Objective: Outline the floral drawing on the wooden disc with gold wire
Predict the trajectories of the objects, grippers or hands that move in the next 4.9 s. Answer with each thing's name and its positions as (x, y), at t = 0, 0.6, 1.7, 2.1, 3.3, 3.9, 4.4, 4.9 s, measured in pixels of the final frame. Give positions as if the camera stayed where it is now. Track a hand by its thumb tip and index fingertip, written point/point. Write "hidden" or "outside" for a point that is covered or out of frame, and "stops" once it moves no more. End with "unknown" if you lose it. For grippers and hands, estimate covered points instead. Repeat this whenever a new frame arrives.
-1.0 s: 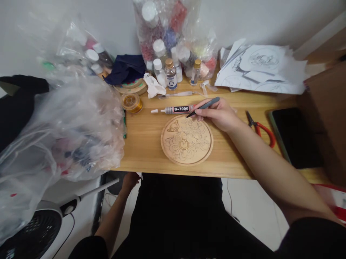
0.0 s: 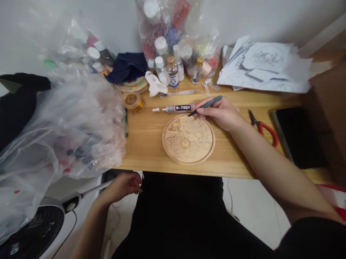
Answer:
left hand: (143, 181)/(137, 181) (186, 146)/(178, 134) (186, 145)/(178, 139) (131, 186)/(126, 192) (163, 152)/(164, 155) (182, 164)/(181, 142) (181, 172)/(186, 155) (199, 173)/(192, 142)

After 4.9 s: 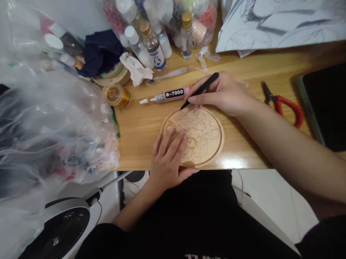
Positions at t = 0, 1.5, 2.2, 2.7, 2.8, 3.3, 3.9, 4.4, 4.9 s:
black tweezers: (200, 91) (201, 89) (200, 90) (200, 90) (200, 90) (244, 89) (225, 164) (269, 124) (237, 112)
left hand: (200, 171)/(188, 136) (203, 171)/(189, 137) (202, 176)/(191, 141) (183, 163)/(183, 144) (175, 156)/(176, 149) (179, 108)/(173, 110) (166, 147)/(158, 150) unknown
right hand: (184, 103)/(185, 99) (185, 103)/(185, 99) (184, 102)/(185, 99) (184, 103)/(185, 99) (183, 103)/(185, 99) (218, 100)/(221, 88) (207, 183)/(198, 162) (241, 127)/(247, 118) (228, 113)/(237, 97)

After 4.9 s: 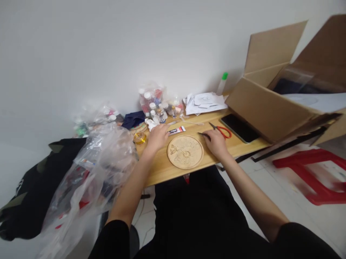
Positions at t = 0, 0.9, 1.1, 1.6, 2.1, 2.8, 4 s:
B-7000 glue tube: (175, 131) (203, 137) (208, 139) (219, 149) (213, 151) (213, 151) (217, 149)
left hand: (174, 133)/(171, 127) (185, 138)/(185, 136) (181, 139)/(182, 136) (171, 134)/(172, 130) (184, 172)/(186, 154) (184, 171)/(186, 156) (181, 162)/(185, 154)
right hand: (200, 134)/(201, 128) (212, 119)/(206, 130) (216, 122)/(209, 132) (219, 139)/(220, 143) (212, 139)/(212, 142) (212, 140)/(211, 141) (216, 136)/(214, 142)

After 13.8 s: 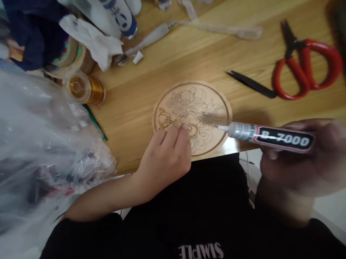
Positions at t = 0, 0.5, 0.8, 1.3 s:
B-7000 glue tube: (268, 152) (303, 138) (295, 140) (292, 142)
left hand: (184, 135)/(186, 129) (186, 152)/(189, 127) (199, 169)/(197, 133) (200, 173)/(197, 134)

